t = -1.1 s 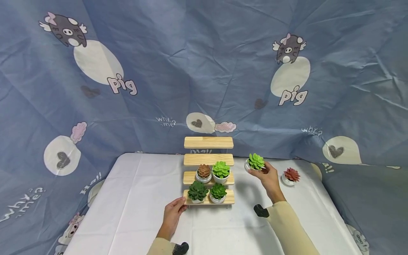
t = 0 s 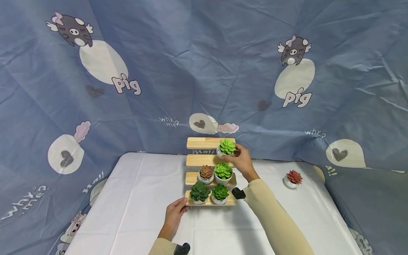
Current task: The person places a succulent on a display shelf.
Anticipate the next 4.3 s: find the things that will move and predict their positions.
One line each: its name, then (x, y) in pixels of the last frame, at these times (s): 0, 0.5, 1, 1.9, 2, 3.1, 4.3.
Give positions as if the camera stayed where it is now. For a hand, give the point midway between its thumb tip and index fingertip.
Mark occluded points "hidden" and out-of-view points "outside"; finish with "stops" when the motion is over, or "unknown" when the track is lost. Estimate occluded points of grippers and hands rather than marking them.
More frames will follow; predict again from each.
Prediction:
light green succulent in white pot: (226, 149) (214, 151) (208, 153) stops
right hand: (220, 151) (209, 153) (204, 155) (207, 153) (210, 152) (271, 174) (290, 182)

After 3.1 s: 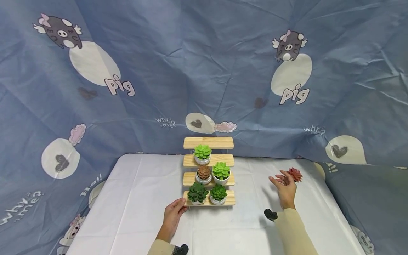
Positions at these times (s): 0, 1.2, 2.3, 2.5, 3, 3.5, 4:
red succulent in white pot: (294, 176) (293, 177) (280, 175) (277, 173) (265, 164) (253, 157) (239, 154)
right hand: (270, 173) (290, 180) (275, 178) (272, 175) (261, 166) (249, 159) (237, 156)

